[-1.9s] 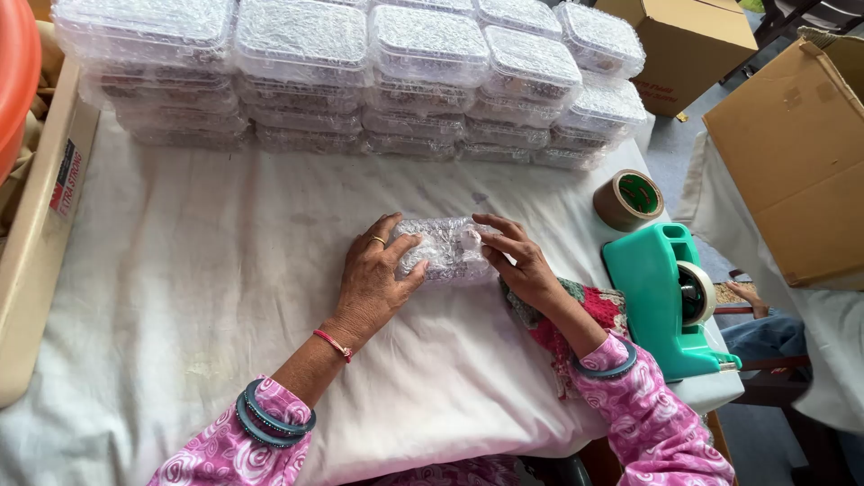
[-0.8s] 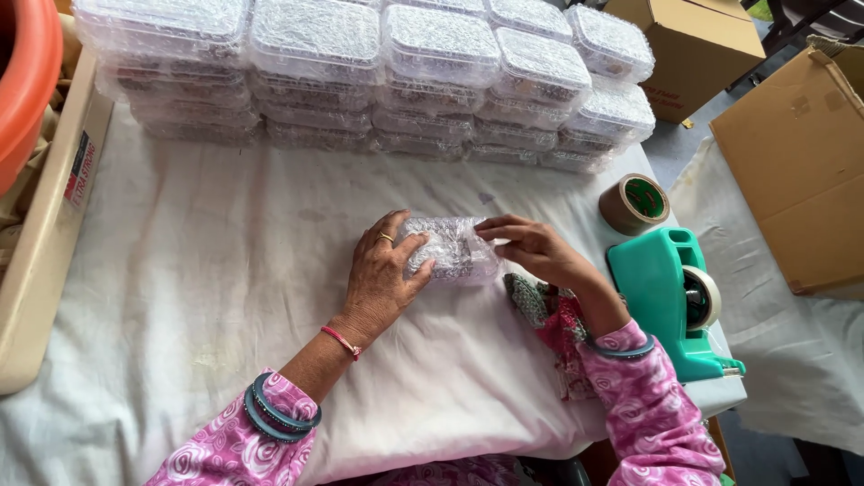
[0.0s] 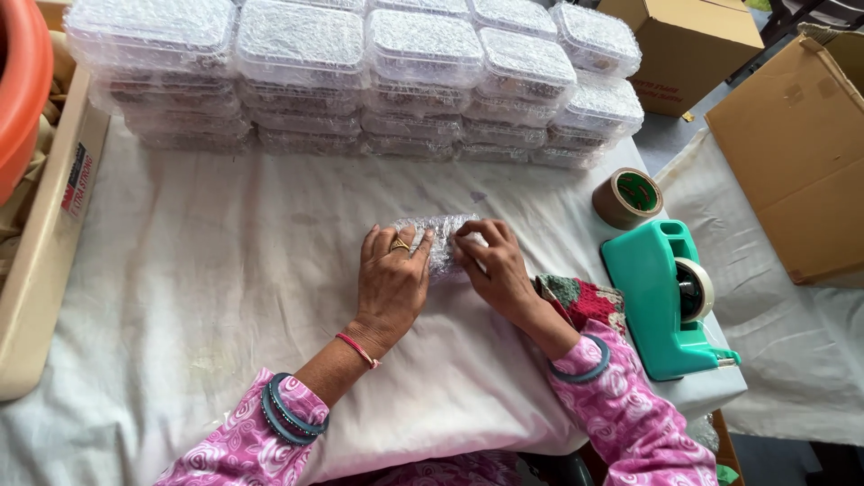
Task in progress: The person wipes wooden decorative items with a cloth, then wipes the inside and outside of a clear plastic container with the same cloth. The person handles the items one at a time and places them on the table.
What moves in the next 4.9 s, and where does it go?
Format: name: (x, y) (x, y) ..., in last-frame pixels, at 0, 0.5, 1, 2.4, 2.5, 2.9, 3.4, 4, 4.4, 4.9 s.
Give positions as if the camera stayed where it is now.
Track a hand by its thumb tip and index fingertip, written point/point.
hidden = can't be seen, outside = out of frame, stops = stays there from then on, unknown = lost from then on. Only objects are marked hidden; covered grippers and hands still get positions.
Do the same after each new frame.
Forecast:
left hand: (428, 259)/(427, 231) (427, 266)/(428, 238) (429, 266)/(429, 241) (464, 305)/(456, 240) (462, 305)/(456, 242) (462, 301)/(453, 247) (459, 301)/(453, 245) (458, 301)/(450, 242) (455, 293)/(454, 241) (457, 296)/(459, 247)
right hand: (457, 253)/(453, 239) (455, 273)/(442, 244) (464, 254)/(459, 245) (462, 250)/(457, 240) (458, 249)/(452, 238) (466, 245)/(451, 223) (454, 238)/(437, 212) (421, 229)/(424, 222) (428, 226)/(438, 200) (470, 249)/(458, 232)

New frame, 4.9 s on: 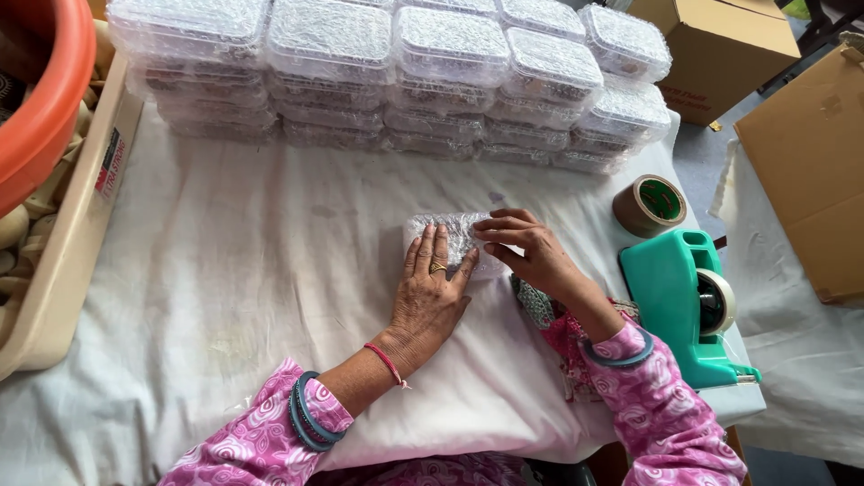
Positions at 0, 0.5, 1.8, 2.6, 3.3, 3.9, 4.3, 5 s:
piece of clear tape: hidden hidden (739, 351) (737, 396) (582, 317) (479, 208) (457, 224) (457, 232)
right hand: (486, 250)/(474, 233) (480, 258)/(463, 242) (742, 355)/(732, 356) (745, 399)/(735, 406) (583, 331)/(604, 333) (488, 207)/(489, 218) (456, 224)/(472, 228) (458, 235)/(477, 230)

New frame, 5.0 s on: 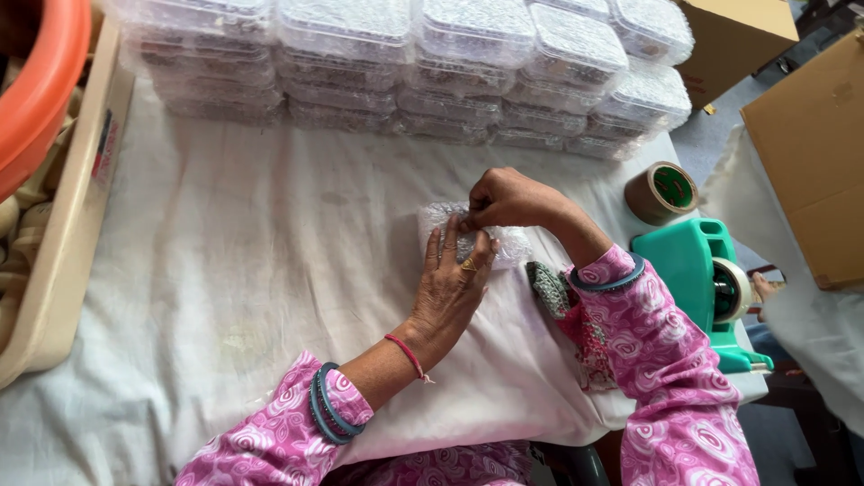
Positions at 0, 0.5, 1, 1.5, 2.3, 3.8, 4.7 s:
bubble-wrapped clear plastic container: (473, 236) (471, 237) (469, 234) (473, 235) (471, 219) (463, 231) (463, 239)
piece of clear tape: (463, 223) (478, 223) (480, 222) hidden hidden hidden hidden
left hand: (475, 272)/(493, 236) (483, 280)/(489, 234) (484, 280)/(489, 233) (490, 288)/(490, 237) (411, 227)/(411, 177) (441, 281)/(412, 186) (440, 282)/(421, 206)
right hand: (465, 226)/(483, 220) (484, 225)/(490, 218) (486, 227)/(503, 208) (519, 207)/(518, 199) (497, 238)/(516, 197) (497, 272)/(499, 194) (492, 280)/(493, 204)

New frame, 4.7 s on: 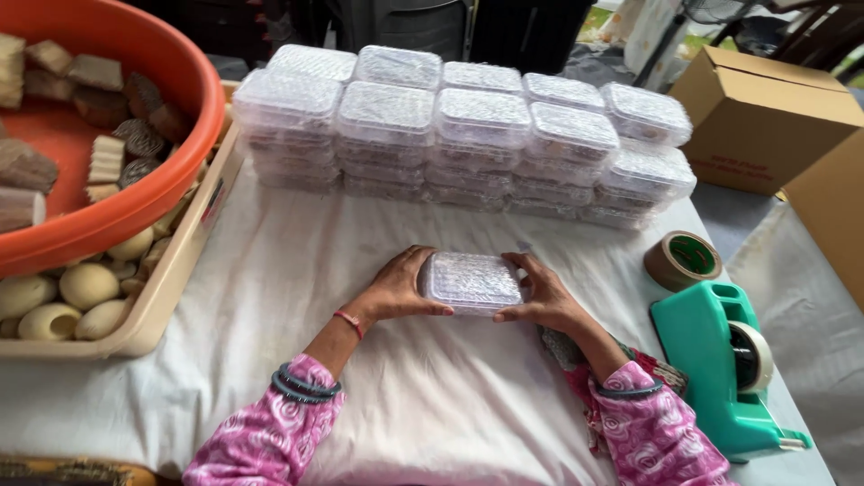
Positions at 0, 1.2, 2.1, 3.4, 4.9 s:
bubble-wrapped clear plastic container: (473, 282) (474, 277) (472, 280) (473, 283) (482, 265)
left hand: (449, 317)/(439, 254) (451, 281)/(447, 262) (427, 257)/(437, 269) (437, 262)/(429, 240) (436, 256)/(454, 252)
right hand: (497, 320)/(503, 255) (509, 272)/(505, 279) (509, 273)/(498, 271) (510, 272)/(501, 281) (525, 261)/(511, 265)

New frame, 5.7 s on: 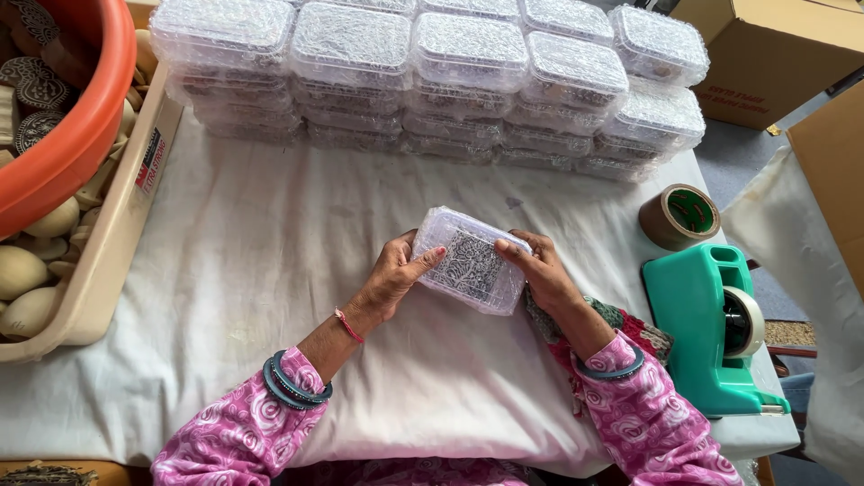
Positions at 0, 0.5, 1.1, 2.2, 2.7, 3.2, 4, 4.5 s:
bubble-wrapped clear plastic container: (470, 261) (456, 231) (460, 254) (467, 252) (464, 252) (461, 256) (464, 276) (463, 277)
left hand: (441, 249)/(448, 241) (438, 241)/(439, 227) (449, 261)/(448, 232) (456, 280)/(446, 223) (454, 276)/(445, 223) (447, 257)/(442, 219) (446, 259)/(457, 239) (446, 268)/(457, 237)
right hand: (501, 245)/(490, 248) (498, 241)/(481, 243) (483, 263)/(475, 236) (483, 254)/(478, 232) (482, 258)/(474, 233) (486, 252)/(480, 235) (495, 257)/(480, 229) (496, 261)/(482, 228)

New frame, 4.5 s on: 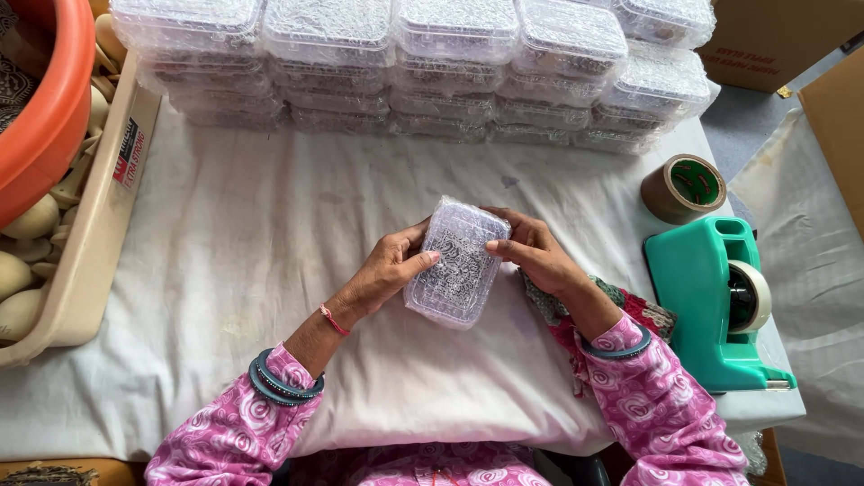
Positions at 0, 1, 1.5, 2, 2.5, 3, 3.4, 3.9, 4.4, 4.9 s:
bubble-wrapped clear plastic container: (456, 263) (448, 264) (447, 264) (446, 231) (441, 240) (443, 238) (445, 236) (450, 239) (451, 253) (455, 255)
left hand: (438, 255)/(449, 222) (441, 241)/(447, 227) (442, 236)/(445, 226) (404, 198)/(412, 187) (417, 216)/(417, 204) (416, 214)/(418, 205) (419, 213)/(418, 205) (419, 217)/(417, 210) (424, 220)/(426, 228) (428, 230)/(435, 206)
right hand: (490, 246)/(475, 212) (481, 246)/(470, 231) (480, 240)/(474, 236) (480, 240)/(468, 218) (478, 248)/(463, 218) (474, 243)/(466, 220) (479, 236)/(474, 220) (485, 229)/(477, 220) (478, 238)/(469, 232) (479, 246)/(472, 226)

